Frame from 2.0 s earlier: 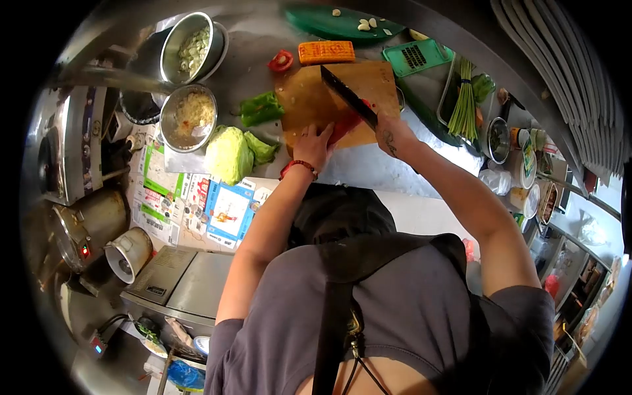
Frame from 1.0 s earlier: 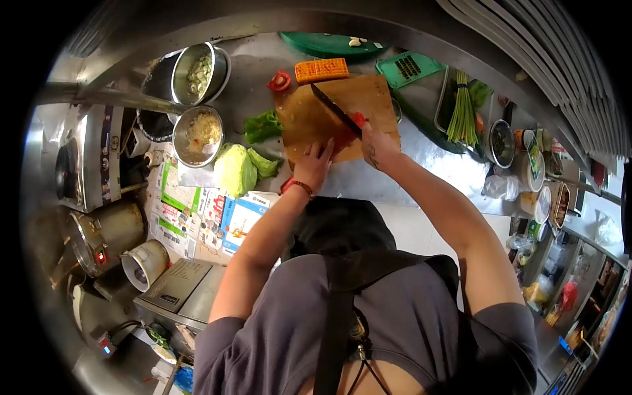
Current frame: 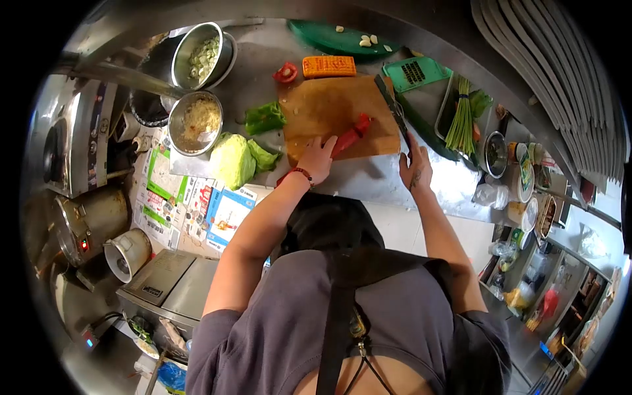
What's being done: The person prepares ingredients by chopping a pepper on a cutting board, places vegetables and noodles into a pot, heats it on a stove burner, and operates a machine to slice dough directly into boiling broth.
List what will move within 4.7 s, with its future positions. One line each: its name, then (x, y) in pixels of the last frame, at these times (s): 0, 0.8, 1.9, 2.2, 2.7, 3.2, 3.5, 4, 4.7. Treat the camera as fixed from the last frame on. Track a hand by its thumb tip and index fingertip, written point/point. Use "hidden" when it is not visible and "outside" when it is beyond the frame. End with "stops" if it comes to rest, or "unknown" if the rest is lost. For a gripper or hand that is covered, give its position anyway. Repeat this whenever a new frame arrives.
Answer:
dark cleaver: (392, 107) (378, 101) hidden hidden hidden hidden hidden hidden hidden
red-wrapped sausage: (348, 138) (331, 146) (323, 98) stops
sausage slice: hidden (392, 117) (161, 253) (150, 307) (124, 295) (132, 327) (135, 324) (125, 318) (70, 201)
black pot of vegetables: (141, 329) (141, 329) (141, 329) (141, 329) (141, 329) (141, 329) (141, 329) (130, 324) (69, 203)
left hand: (326, 157)/(332, 134) (325, 162)/(325, 137) (231, 280)/(225, 277) (174, 322)/(172, 325) (148, 334)/(146, 336) (143, 344)/(140, 345) (151, 341)/(152, 341) (139, 336)/(138, 335) (63, 213)/(66, 208)
right hand: (407, 155)/(409, 133) (390, 122)/(393, 118) (163, 256)/(158, 251) (150, 309)/(149, 307) (123, 297)/(124, 295) (126, 321)/(124, 317) (129, 324)/(129, 318) (120, 318)/(123, 315) (72, 199)/(73, 199)

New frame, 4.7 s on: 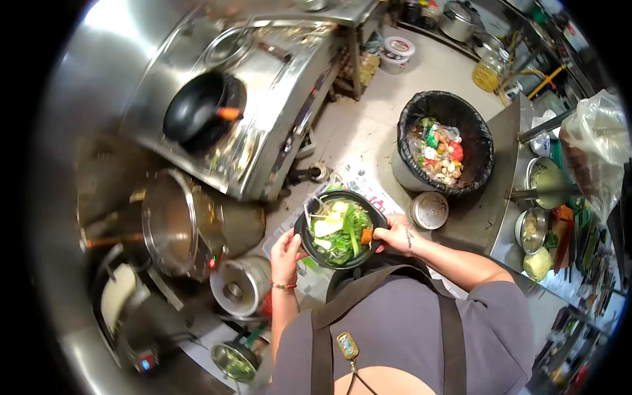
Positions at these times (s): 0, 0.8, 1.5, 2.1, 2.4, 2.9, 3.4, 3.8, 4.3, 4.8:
sausage slice: (366, 235) (458, 63) (500, 34) (550, 54) (573, 62) (584, 64) stops
black pot of vegetables: (340, 230) (458, 54) (504, 33) (553, 54) (575, 60) (583, 61) stops
left hand: (297, 237)/(299, 228) outside outside (498, 10)/(498, 12) (517, 22)/(517, 24) (543, 32)/(543, 34) (548, 37)/(548, 39) (561, 44)/(561, 44) (561, 47)/(560, 49) (560, 48)/(560, 49)
right hand: (374, 233)/(368, 233) (464, 66)/(465, 67) (503, 37)/(503, 38) (554, 57)/(553, 58) (576, 65)/(576, 66) (586, 65)/(585, 66) (586, 67)/(585, 69) (588, 68)/(587, 70) (580, 115)/(579, 114) (582, 95)/(581, 95)

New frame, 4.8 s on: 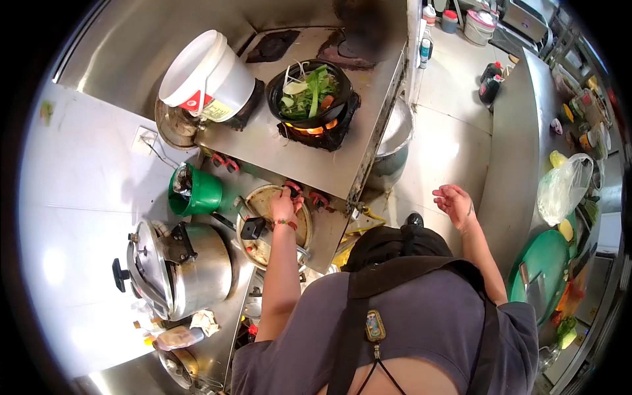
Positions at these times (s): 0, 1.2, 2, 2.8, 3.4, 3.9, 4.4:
plastic bag of noodles: (564, 190) (564, 190) (564, 190) (564, 190) (564, 190) (549, 219) (551, 215)
left hand: (288, 186)/(294, 189) (285, 186)/(293, 190) (285, 186)/(292, 192) (454, 137)/(450, 127) (469, 62)/(469, 60) (494, 43)/(496, 44) (494, 56)/(496, 57)
right hand: (446, 189)/(442, 189) (439, 203)/(435, 203) (451, 247)/(447, 246) (496, 148)/(493, 150) (566, 134)/(565, 134) (553, 212)/(554, 220) (549, 212)/(549, 223)

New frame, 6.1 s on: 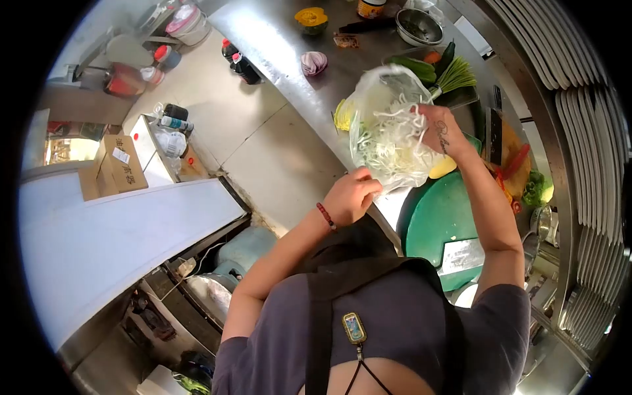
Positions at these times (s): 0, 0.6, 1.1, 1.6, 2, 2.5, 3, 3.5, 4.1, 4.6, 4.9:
plastic bag of noodles: (391, 128) (386, 132) (385, 131) (388, 134) (374, 133) (396, 139) (394, 135) (389, 135) stops
large bunch of white noodles: (403, 126) (394, 146) (397, 140) (407, 132) (420, 119) (434, 115) (473, 71) (106, 277) outside (193, 384) (194, 386)
left hand: (371, 195)/(378, 192) (364, 207)/(368, 204) (373, 211)/(376, 211) (376, 203)/(379, 201) (374, 191)/(380, 188) (389, 140)/(387, 125) (359, 163)/(367, 148) (300, 300)/(297, 287) (281, 376)/(271, 369) (284, 385)/(273, 380) (267, 393)/(258, 391)
right hand: (417, 134)/(412, 113) (393, 138)/(389, 123) (380, 167)/(371, 155) (420, 135)/(411, 117) (435, 130)/(427, 100) (447, 123)/(437, 93) (505, 81)/(495, 39) unknown

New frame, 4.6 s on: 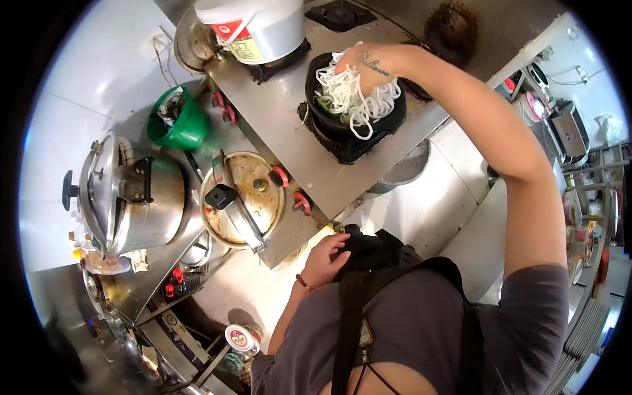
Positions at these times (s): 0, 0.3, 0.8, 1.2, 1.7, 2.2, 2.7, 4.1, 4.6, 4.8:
large bunch of white noodles: (355, 94) (356, 95) (368, 87) (363, 89) stops
small bunch of white noodles: hidden hidden hidden hidden hidden hidden hidden (516, 313) (556, 315) (578, 297)
left hand: (348, 255)/(347, 235) (357, 236)/(356, 219) (350, 134)/(354, 128) (324, 66)/(324, 62) (385, 55)/(392, 41) (349, 91)/(354, 87) (445, 176)/(445, 165) (431, 220)/(432, 214) (441, 213)/(445, 209) (435, 215)/(437, 210)
right hand: (364, 91)/(343, 74) (364, 87)/(347, 72) (344, 59)/(344, 41) (347, 37)/(346, 29) (467, 89)/(461, 88) (538, 297)/(538, 295) (500, 304)/(498, 304) (524, 313)/(524, 316) (569, 325)/(570, 321) (595, 305)/(599, 299)

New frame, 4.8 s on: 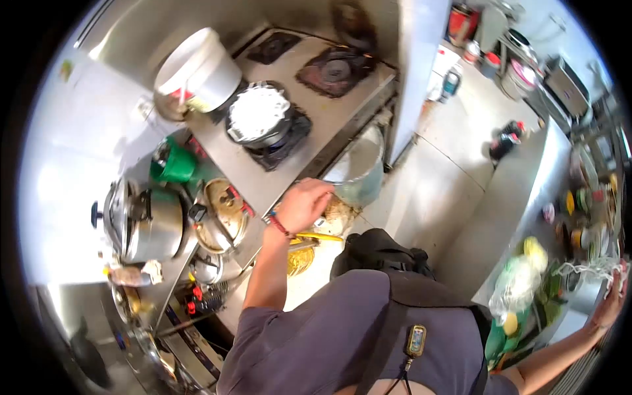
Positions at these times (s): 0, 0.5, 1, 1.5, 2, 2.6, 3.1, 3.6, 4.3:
small bunch of white noodles: (592, 270) (301, 20) (248, 111) (236, 96) hidden hidden hidden hidden hidden
left hand: (327, 196)/(331, 190) (296, 231)/(297, 226) (266, 242)/(268, 238) (285, 232)/(288, 228) (304, 241)/(306, 235) (320, 227)/(324, 221) (407, 215)/(411, 211) (498, 189)/(502, 188) (558, 128)/(561, 133)

